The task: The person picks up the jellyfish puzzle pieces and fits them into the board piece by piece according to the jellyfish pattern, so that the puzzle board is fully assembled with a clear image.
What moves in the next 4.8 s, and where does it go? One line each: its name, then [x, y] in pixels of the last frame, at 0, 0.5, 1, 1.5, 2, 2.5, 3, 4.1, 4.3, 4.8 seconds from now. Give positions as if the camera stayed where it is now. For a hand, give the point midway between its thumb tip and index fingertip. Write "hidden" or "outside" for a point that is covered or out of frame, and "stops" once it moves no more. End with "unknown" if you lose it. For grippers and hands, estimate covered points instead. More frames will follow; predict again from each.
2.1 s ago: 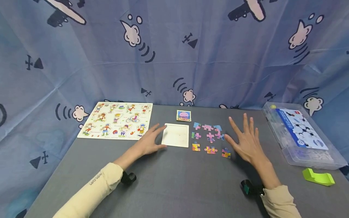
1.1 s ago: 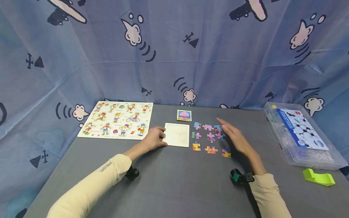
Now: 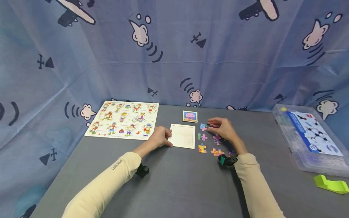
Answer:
blue corner puzzle piece with pink patch: [203, 127] [203, 127] [203, 127] [204, 125] [204, 125] [201, 127] [196, 127] [184, 130] [183, 130] [180, 129]
right hand: [214, 125] [212, 125] [211, 125] [213, 124] [213, 124] [210, 125] [205, 126] [193, 128] [192, 128] [189, 128]

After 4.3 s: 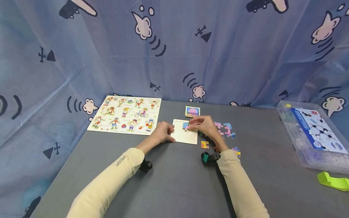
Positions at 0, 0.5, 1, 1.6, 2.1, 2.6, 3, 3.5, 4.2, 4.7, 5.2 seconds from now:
blue corner puzzle piece with pink patch: [186, 126] [183, 125] [180, 125] stops
right hand: [195, 125] [192, 124] [188, 124] [188, 123] [187, 124] [186, 124] [187, 123] [187, 125] [188, 124] [193, 122] [207, 121]

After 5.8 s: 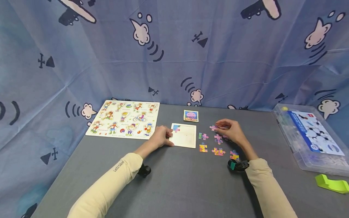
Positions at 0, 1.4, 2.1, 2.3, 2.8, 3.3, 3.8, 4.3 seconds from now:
pink jellyfish-head puzzle piece: [214, 128] [211, 127] [209, 127] [208, 126] [203, 126] [196, 126] [190, 126] [185, 127]
right hand: [221, 126] [218, 127] [218, 127] [217, 127] [211, 126] [205, 127] [199, 127] [194, 128]

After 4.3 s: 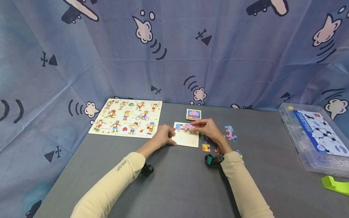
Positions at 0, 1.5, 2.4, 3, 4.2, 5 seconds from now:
right hand: [197, 127] [194, 127] [196, 126] [195, 126] [227, 121] [238, 127]

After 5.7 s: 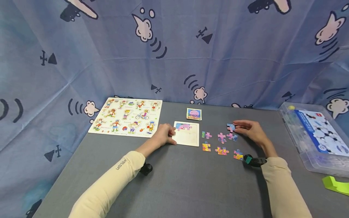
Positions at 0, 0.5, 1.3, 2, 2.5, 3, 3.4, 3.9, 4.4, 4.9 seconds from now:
blue and pink corner puzzle piece: [231, 127] [233, 128] [226, 128] [214, 127] [205, 127] [199, 127] [195, 127] stops
right hand: [240, 126] [243, 127] [235, 127] [223, 127] [215, 126] [209, 126] [204, 126] [202, 127] [201, 126] [208, 128]

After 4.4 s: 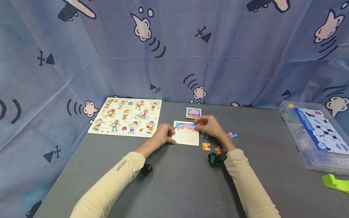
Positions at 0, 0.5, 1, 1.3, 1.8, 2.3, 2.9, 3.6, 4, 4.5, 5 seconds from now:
green and pink puzzle piece: [206, 135] [206, 135] [206, 134] [206, 133] [206, 133] [206, 133] [202, 130] [193, 130] [190, 130] [184, 131] [181, 131]
right hand: [201, 125] [208, 128] [213, 133] [213, 133] [213, 131] [212, 132] [210, 130] [202, 130] [198, 130] [192, 131] [187, 131]

